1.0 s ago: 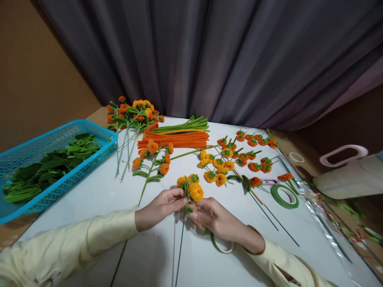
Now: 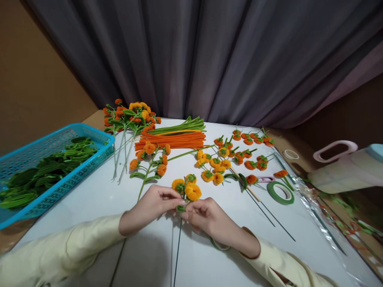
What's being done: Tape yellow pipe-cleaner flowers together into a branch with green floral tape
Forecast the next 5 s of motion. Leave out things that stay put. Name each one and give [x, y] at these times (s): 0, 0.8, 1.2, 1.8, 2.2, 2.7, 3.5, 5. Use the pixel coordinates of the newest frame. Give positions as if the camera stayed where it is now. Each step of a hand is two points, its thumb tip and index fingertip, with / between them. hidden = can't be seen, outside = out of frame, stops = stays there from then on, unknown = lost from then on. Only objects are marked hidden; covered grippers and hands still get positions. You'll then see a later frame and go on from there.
left hand: [186, 202]/[181, 207] [182, 210]/[177, 214] [186, 210]/[178, 222] unknown
right hand: [181, 214]/[192, 226] [180, 216]/[187, 227] [181, 220]/[175, 228] [180, 217]/[175, 232] [179, 221]/[176, 236] [184, 221]/[190, 235] [188, 206]/[188, 221] [181, 221]/[181, 231]

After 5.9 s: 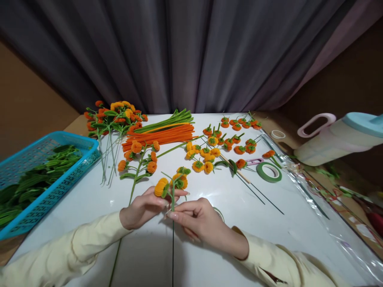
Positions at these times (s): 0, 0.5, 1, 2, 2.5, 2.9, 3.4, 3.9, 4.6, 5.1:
yellow flower branch on green wire stem: [173, 196] [172, 195] [174, 192] [171, 193] [171, 190] [171, 192] [175, 193] [187, 196] [197, 191] [195, 191]
light green floral tape roll: [216, 218] hidden hidden [229, 217] outside [139, 252] [175, 235] stops
small yellow pipe-cleaner flower sprig: hidden hidden hidden [159, 181] [164, 183] [168, 184] [165, 185] [168, 189] [170, 193] [170, 201]
left hand: [164, 204]/[180, 198] [172, 199]/[176, 201] [173, 194]/[177, 203] [174, 193]/[172, 195] [177, 194]/[174, 196] [178, 194]/[171, 198] [182, 199]/[177, 204] [183, 208]/[187, 203] [174, 190]/[170, 204] [188, 189]/[203, 174]
right hand: [169, 214]/[166, 226] [170, 209]/[175, 226] [172, 207]/[170, 221] [237, 210]/[231, 206] outside/[248, 274] [121, 277]/[128, 271] [178, 226]/[178, 225] [172, 234]/[172, 242] [182, 230]/[178, 242] [182, 236]/[176, 243]

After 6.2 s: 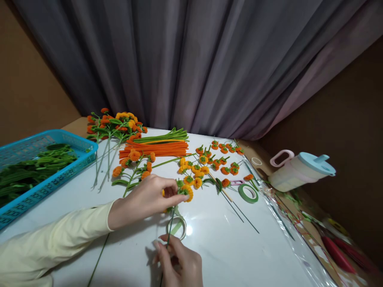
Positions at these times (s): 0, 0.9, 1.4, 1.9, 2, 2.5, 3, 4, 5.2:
yellow flower branch on green wire stem: [178, 200] [182, 202] [181, 202] [181, 203] [182, 203] [182, 209] [182, 209] [173, 202] [173, 201]
light green floral tape roll: [176, 228] [176, 228] [176, 228] [176, 228] [176, 228] [176, 228] [176, 228] [176, 228] [173, 238]
left hand: [186, 197]/[173, 202] [186, 199]/[179, 208] [187, 198]/[177, 205] [185, 197]/[175, 205] [186, 196]/[175, 205] [186, 196]/[180, 207] [183, 201]/[189, 204] [185, 199]/[181, 194] [178, 203]/[179, 200]
right hand: [158, 241]/[154, 244] [193, 201]/[187, 193] [190, 201]/[193, 190] [199, 189]/[193, 185] [198, 187]/[192, 183] [194, 187]/[185, 177] [184, 206]/[189, 193] [170, 214]/[178, 219] [173, 240]/[171, 233]

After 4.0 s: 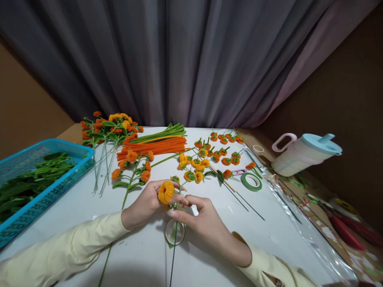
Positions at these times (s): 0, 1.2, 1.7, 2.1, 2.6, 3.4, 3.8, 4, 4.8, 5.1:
light green floral tape roll: [175, 232] [176, 236] [198, 207] [226, 219] [238, 226] [232, 233] [230, 242] [228, 233] [249, 273] [257, 268]
left hand: [184, 196]/[181, 191] [178, 200]/[178, 197] [181, 203]/[180, 200] [177, 204]/[181, 199] stops
right hand: [169, 213]/[179, 216] [175, 237]/[174, 230] [199, 226]/[200, 217] [233, 214]/[237, 225] [251, 224]/[253, 234] [233, 244]/[227, 218] [237, 228]/[225, 226] [232, 226]/[231, 219] [244, 275]/[234, 245] [249, 247]/[242, 240]

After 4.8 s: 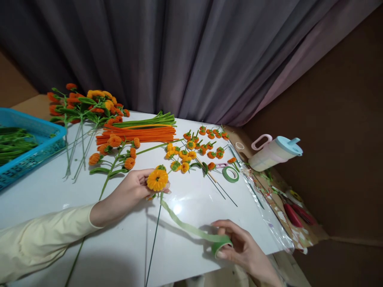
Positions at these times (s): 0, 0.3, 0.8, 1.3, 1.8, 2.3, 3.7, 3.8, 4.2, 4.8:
light green floral tape roll: [222, 247] [229, 243] [220, 230] [210, 225] stops
left hand: [165, 189]/[166, 187] [165, 189]/[166, 187] [166, 188]/[167, 186] [170, 186]/[164, 182] [149, 192]/[172, 184] [170, 189]/[157, 195] [166, 182]/[154, 191] [166, 182]/[154, 191] [167, 185]/[158, 193] [168, 185]/[161, 192]
right hand: [219, 250]/[212, 226] [224, 227]/[219, 222] [218, 233]/[212, 225] [158, 201]/[154, 203] [160, 197]/[151, 218] [153, 202]/[146, 224] [158, 200]/[161, 217] [156, 203]/[160, 220] [156, 207]/[158, 220] [157, 196]/[154, 206]

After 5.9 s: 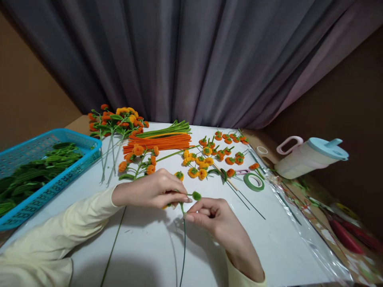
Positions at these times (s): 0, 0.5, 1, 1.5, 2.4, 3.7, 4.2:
yellow flower branch on green wire stem: [182, 206] [182, 207] [178, 202] [180, 202] [181, 198] [178, 198] [173, 196]
left hand: [190, 197]/[183, 208] [189, 198]/[185, 209] [187, 195]/[180, 207] [186, 208]/[182, 203] [178, 193]/[179, 196] [184, 185]/[184, 191] [183, 195]/[175, 197]
right hand: [184, 215]/[189, 221] [179, 220]/[183, 223] [178, 218]/[176, 221] [178, 213]/[178, 219] [180, 209]/[180, 213] [179, 205]/[178, 211] [171, 203]/[173, 217]

